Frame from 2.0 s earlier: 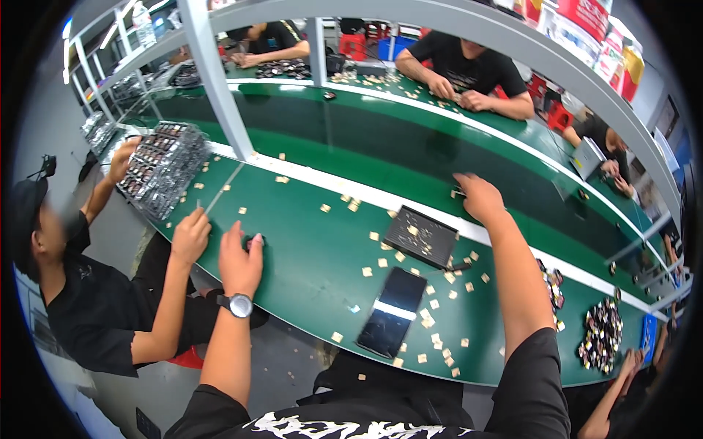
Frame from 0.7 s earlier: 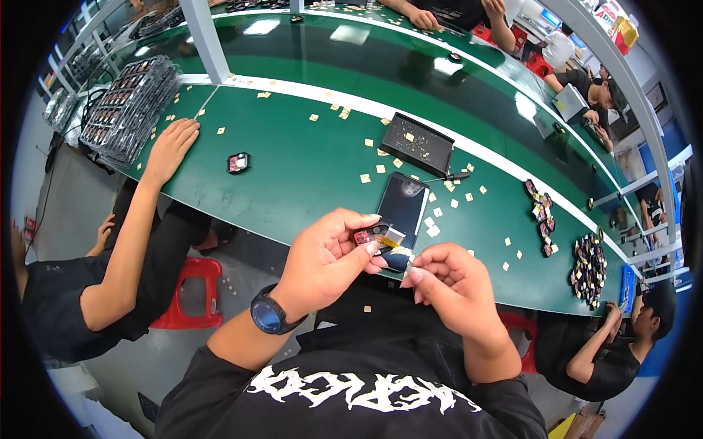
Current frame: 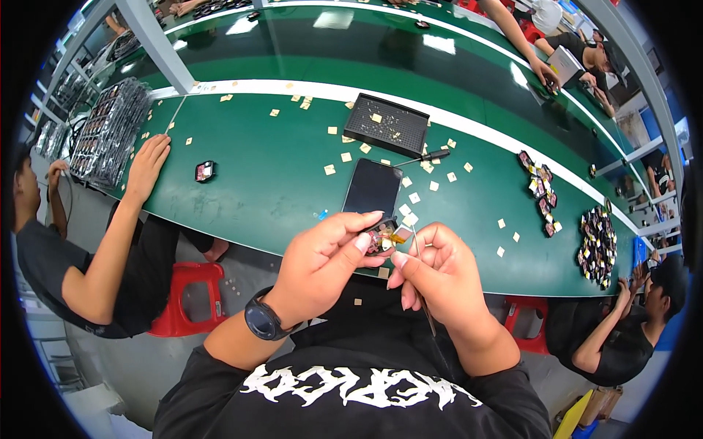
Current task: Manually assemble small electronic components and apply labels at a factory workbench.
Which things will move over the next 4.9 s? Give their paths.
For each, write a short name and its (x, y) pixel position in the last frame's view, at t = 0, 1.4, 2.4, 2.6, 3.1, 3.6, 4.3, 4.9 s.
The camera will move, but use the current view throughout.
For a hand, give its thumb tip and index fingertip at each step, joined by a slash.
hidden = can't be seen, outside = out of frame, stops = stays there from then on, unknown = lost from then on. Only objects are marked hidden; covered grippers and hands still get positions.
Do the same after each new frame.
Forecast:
black watch module with battery: (381, 237) (585, 304) (611, 292) (611, 289) (616, 283) stops
heap of watch modules: (596, 246) (596, 246) (596, 246) (596, 246) (596, 246) (590, 243) (580, 241) (576, 241)
left hand: (363, 240)/(379, 217) (272, 202)/(272, 198) (287, 205)/(276, 204) (289, 201)/(277, 204) (294, 201)/(286, 203) (293, 206)/(286, 207) (280, 208)/(280, 207) (283, 213)/(284, 208)
right hand: (398, 255)/(410, 254) (579, 302)/(582, 308) (606, 293)/(613, 292) (607, 289)/(609, 288) (607, 259)/(607, 262) (596, 254)/(600, 257) (579, 241)/(586, 246) (580, 250)/(595, 249)

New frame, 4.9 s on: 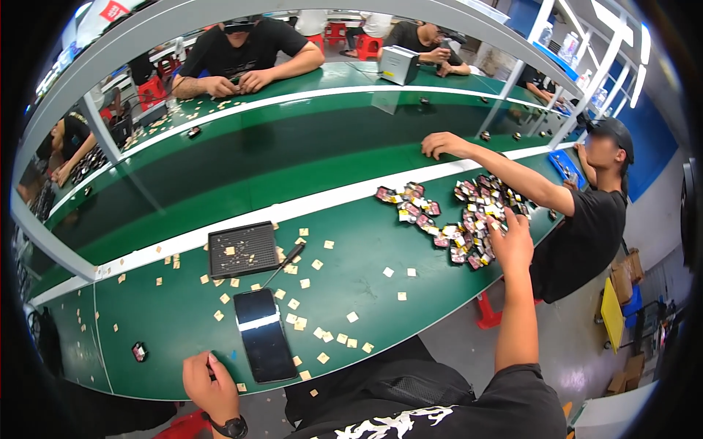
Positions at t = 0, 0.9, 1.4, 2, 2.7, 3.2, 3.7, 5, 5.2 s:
black watch module with battery: hidden (409, 222) (319, 390) (259, 357) (248, 361) (260, 367) (272, 369) stops
small beige backing paper: hidden hidden hidden hidden (316, 346) (302, 354) (291, 351) (310, 335) (311, 334)
left hand: (209, 360)/(208, 356) (220, 358)/(215, 352) (316, 376)/(331, 351) (260, 365)/(261, 341) (257, 369)/(240, 341) (261, 374)/(255, 346) (262, 373)/(263, 348) (270, 374)/(265, 345) (273, 373)/(268, 344)
right hand: (491, 225)/(508, 210) (418, 237)/(411, 224) (342, 379)/(325, 379) (339, 327)/(351, 336) (314, 357)/(298, 349) (304, 364)/(304, 364) (294, 376)/(300, 369) (293, 372)/(292, 364) (293, 369)/(291, 364)

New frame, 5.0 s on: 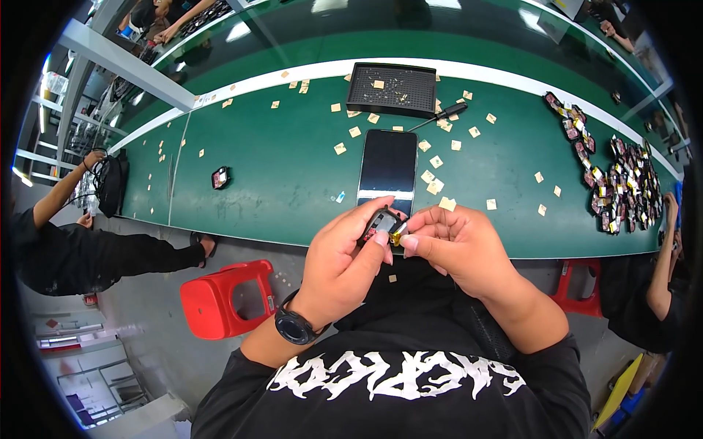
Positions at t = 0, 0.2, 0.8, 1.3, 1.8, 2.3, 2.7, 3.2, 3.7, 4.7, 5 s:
black watch module with battery: (384, 226) (387, 222) (397, 225) (398, 229) (409, 237) (338, 206) (309, 190) (319, 198) (308, 193) (406, 184) (481, 163)
small beige backing paper: (447, 204) (449, 203) (459, 223) (453, 242) (458, 208) (525, 194) (543, 204) (522, 211) (517, 220) (533, 229) hidden
left hand: (379, 234)/(388, 197) (383, 234)/(391, 197) (391, 237)/(403, 206) (393, 241)/(406, 209) (405, 253)/(423, 216) (340, 215)/(344, 187) (315, 199)/(315, 175) (319, 204)/(319, 183) (311, 200)/(310, 177) (397, 201)/(416, 159) (468, 182)/(510, 129)
right hand: (407, 241)/(407, 232) (411, 237)/(407, 232) (414, 236)/(419, 230) (413, 242)/(410, 234) (414, 243)/(423, 230) (508, 202)/(498, 208) (534, 204)/(523, 229) (511, 216)/(508, 236) (507, 218)/(514, 250) (531, 232)/(528, 248) (568, 230)/(562, 262)

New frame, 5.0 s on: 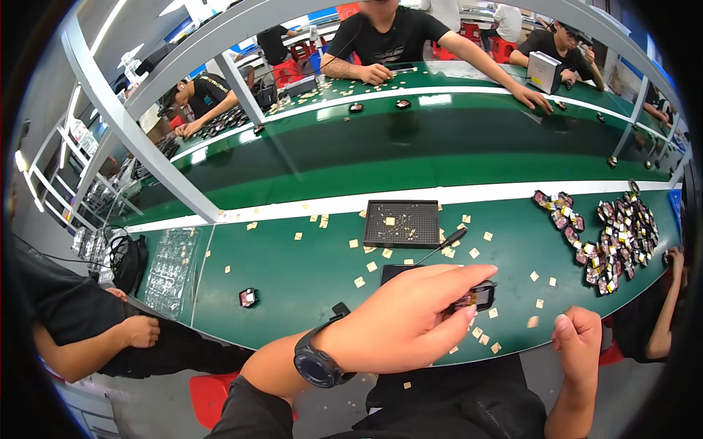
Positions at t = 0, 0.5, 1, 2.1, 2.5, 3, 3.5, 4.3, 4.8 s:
black watch module with battery: (475, 296) (468, 259) (469, 262) (480, 286) (483, 291) (489, 284) (454, 255) hidden hidden
metal tweezers: hidden hidden hidden (494, 310) (480, 315) hidden hidden hidden hidden
left hand: (465, 312)/(496, 264) (453, 278)/(484, 241) (451, 283)/(478, 239) (443, 294)/(492, 261) (447, 301)/(500, 268) (464, 302)/(501, 264) (446, 260)/(454, 249) (292, 298)/(268, 278) (300, 304)/(261, 278)
right hand: (559, 316)/(559, 341) (528, 332)/(526, 314) (515, 324)/(528, 303) (519, 321)/(519, 301) (511, 326)/(508, 310) (520, 322)/(517, 304) (568, 292)/(588, 267) unknown

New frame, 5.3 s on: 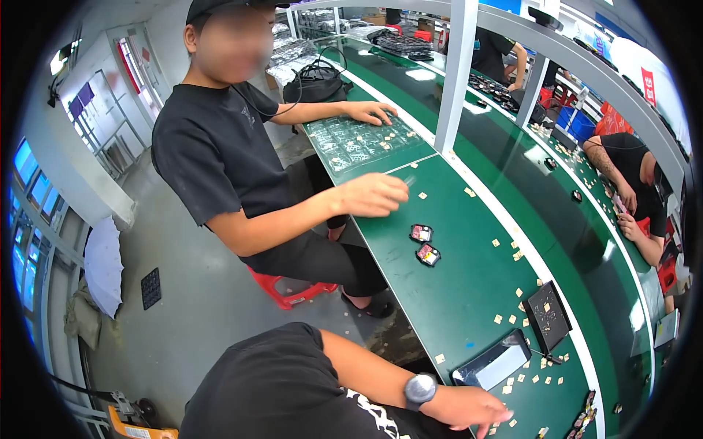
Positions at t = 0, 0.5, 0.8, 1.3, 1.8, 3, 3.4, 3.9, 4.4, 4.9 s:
black watch module with battery: hidden (494, 406) (502, 370) (492, 386) (487, 389) (473, 391) (480, 396) (478, 395) (471, 388) (467, 381)
metal tweezers: hidden outside outside (496, 424) (490, 428) (489, 426) (497, 431) hidden hidden hidden
small beige backing paper: hidden hidden hidden hidden hidden (477, 422) (490, 429) (471, 410) (468, 424) outside
left hand: (504, 418)/(495, 427) (494, 396)/(500, 397) (498, 372)/(508, 356) (491, 376)/(495, 369) (480, 392)/(492, 378) (473, 397)/(483, 384) (477, 400)/(486, 393) (467, 400)/(483, 391) (462, 396)/(477, 386) (459, 385)/(471, 376)
right hand: outside (496, 432)/(506, 429) (526, 419)/(527, 403) (493, 418)/(494, 416) (494, 412)/(492, 416) (483, 415)/(495, 403) (483, 414)/(495, 408) (474, 411)/(488, 403) (479, 399)/(482, 398) (474, 399)/(470, 398)

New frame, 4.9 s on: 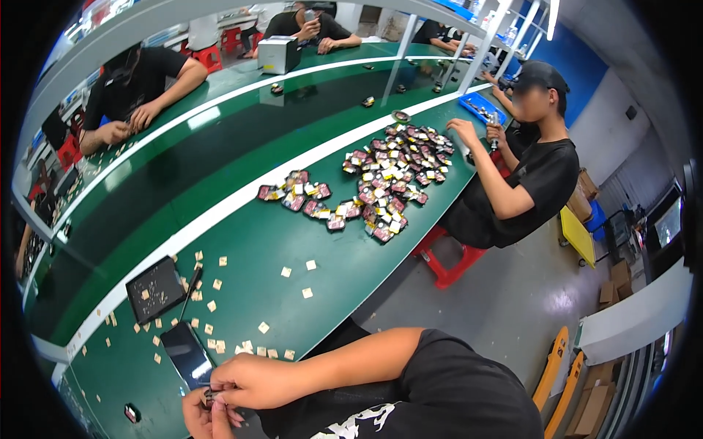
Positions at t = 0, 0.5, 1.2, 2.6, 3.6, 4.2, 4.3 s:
black watch module with battery: (210, 397) (223, 388) (205, 392) (132, 394) (103, 415) stops
black watch module with battery: hidden hidden hidden hidden (249, 345) (222, 380) (223, 377)
small beige backing paper: (257, 420) (272, 430) (271, 423) hidden hidden hidden hidden
left hand: (218, 401)/(208, 387) (215, 405)/(206, 373) (197, 411)/(186, 387) (132, 404)/(113, 407) (238, 404)/(210, 365) (221, 391)/(225, 391) (219, 390)/(223, 392)
right hand: (221, 397)/(226, 395) (237, 401)/(216, 385) (248, 393)/(215, 384) (366, 213)/(365, 189) (249, 339)/(242, 330) (234, 382)/(216, 363) (236, 379)/(219, 361)

